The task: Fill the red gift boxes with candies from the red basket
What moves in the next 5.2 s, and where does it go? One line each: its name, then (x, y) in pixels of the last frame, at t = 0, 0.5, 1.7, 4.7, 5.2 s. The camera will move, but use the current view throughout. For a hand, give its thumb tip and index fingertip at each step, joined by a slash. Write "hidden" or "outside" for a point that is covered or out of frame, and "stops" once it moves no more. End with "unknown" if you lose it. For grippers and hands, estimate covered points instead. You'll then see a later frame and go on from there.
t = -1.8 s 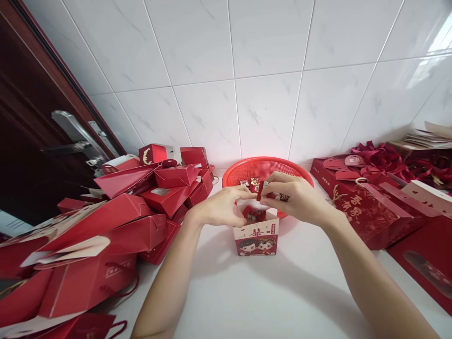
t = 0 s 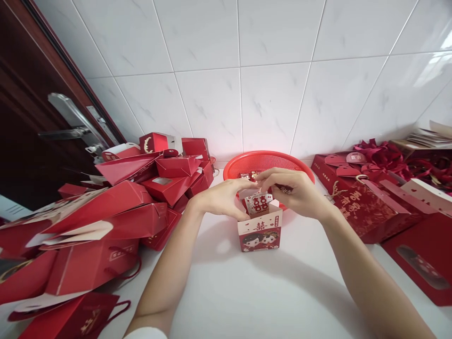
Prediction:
cartoon couple gift box: (259, 231) (259, 230) (262, 216) hidden hidden
red floral gift box with gold characters: (126, 169) (126, 169) (126, 169) (120, 168) (318, 217)
left hand: (248, 216)/(263, 193) (249, 215)/(264, 193) (250, 200)/(266, 180) (154, 147)/(142, 146) (314, 231)/(319, 225)
right hand: (275, 189)/(261, 197) (266, 192)/(258, 192) (278, 200)/(274, 192) (318, 251)/(313, 254) (339, 234)/(310, 229)

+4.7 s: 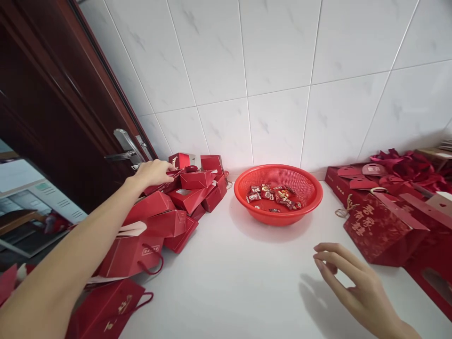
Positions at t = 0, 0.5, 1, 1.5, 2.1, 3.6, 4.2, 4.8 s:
red floral gift box with gold characters: (157, 183) (313, 228) (301, 252) (271, 242) (265, 243) stops
left hand: (180, 165)/(172, 165) (304, 238)/(309, 234) (300, 227)/(302, 217) (278, 210)/(271, 220) (263, 211)/(261, 219) (270, 196)/(269, 187) (267, 186)/(265, 190) (271, 183)/(271, 188)
right hand: (319, 264)/(316, 267) (332, 244)/(309, 240) (316, 232)/(324, 252) (297, 219)/(306, 243) (280, 190)/(282, 189) (277, 194)/(274, 186) (275, 192)/(276, 184) (272, 185)/(271, 178)

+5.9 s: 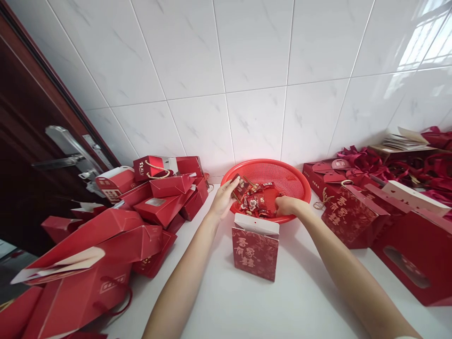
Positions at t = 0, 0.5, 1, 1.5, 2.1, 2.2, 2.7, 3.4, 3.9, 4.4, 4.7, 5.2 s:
dark red candy packet: (239, 187) (240, 188) (239, 188) (238, 187) (224, 178) (221, 185) (217, 271) (240, 216) (251, 212) (251, 219) (259, 222) hidden
red candy packet with gold edges: (247, 192) (248, 192) (246, 192) (245, 190) (242, 178) (237, 184) (234, 280) (266, 200) (277, 203) stops
small wrapped candy: hidden hidden hidden (269, 183) (259, 187) (257, 204) hidden hidden hidden hidden hidden hidden
left hand: (242, 179)/(243, 181) (244, 180)/(243, 182) (242, 181)/(243, 183) (243, 182)/(245, 183) (230, 177)/(229, 174) (224, 182)/(226, 179) (226, 273)/(243, 272) (247, 216)/(252, 211) (259, 211)/(264, 209) (257, 221)/(267, 218) (257, 226)/(260, 218) (254, 219)/(254, 224)
right hand: (278, 216)/(276, 214) (275, 218)/(270, 211) (278, 206)/(271, 200) (263, 179)/(266, 179) (261, 189)/(256, 181) (259, 205)/(256, 195) (251, 222)/(250, 223) (268, 208)/(264, 198) (280, 210)/(277, 204) (283, 211)/(282, 207) (285, 210)/(282, 206) (280, 212)/(277, 203)

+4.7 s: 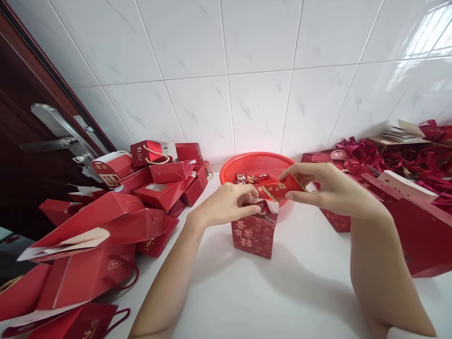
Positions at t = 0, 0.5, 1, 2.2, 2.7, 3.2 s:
red floral gift box with gold characters: (254, 232) (253, 231) (255, 229) (268, 210) (388, 239) (408, 237)
red candy packet with gold edges: (281, 189) (279, 190) (263, 200) hidden hidden hidden
left hand: (260, 209)/(262, 203) (257, 203)/(256, 208) (252, 220)/(260, 204) (252, 183)/(249, 183) (250, 184)/(255, 184) (249, 187)/(255, 188)
right hand: (288, 193)/(285, 190) (283, 195)/(280, 187) (268, 204)/(260, 203) (276, 177)/(283, 189) (418, 221)/(424, 234) (443, 224)/(444, 234)

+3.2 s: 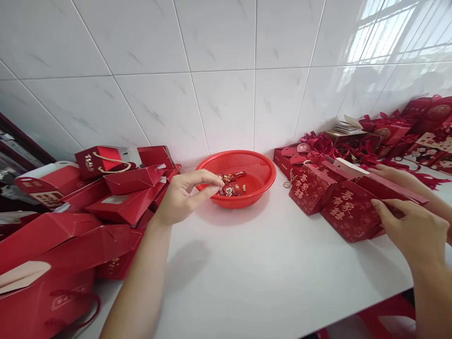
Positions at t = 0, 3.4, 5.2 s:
plain red gift box with oval window: hidden (210, 247) (223, 237)
left hand: (218, 187)/(224, 188) (215, 209)/(230, 189) unknown
right hand: (373, 197)/(376, 205) (265, 233)/(260, 223) (239, 178)/(239, 173)

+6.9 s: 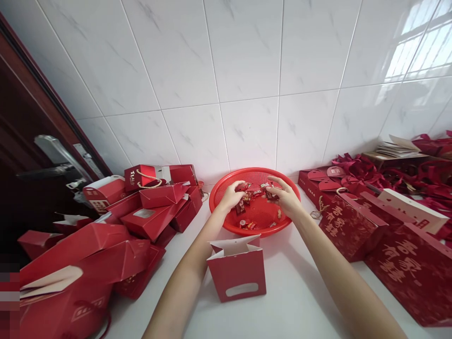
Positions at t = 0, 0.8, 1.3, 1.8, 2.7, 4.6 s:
plain red gift box with oval window: (237, 270) (237, 270) (237, 270) (237, 270) (237, 270) (245, 264)
bunch of dark red wrapped candies: (270, 191) (272, 192) (273, 192) (274, 190) (269, 181) (248, 222)
small red candy packet: hidden hidden hidden (251, 199) (233, 186) hidden
left hand: (246, 195)/(248, 183) (262, 192)/(259, 192) (246, 232)/(251, 223) (256, 201)/(257, 207) (237, 185)/(242, 174) (224, 256)/(241, 235)
right hand: (267, 187)/(266, 179) (261, 192)/(268, 190) (269, 186)/(276, 185) (265, 189)/(272, 187) (259, 181)/(255, 184) (237, 232)/(235, 231)

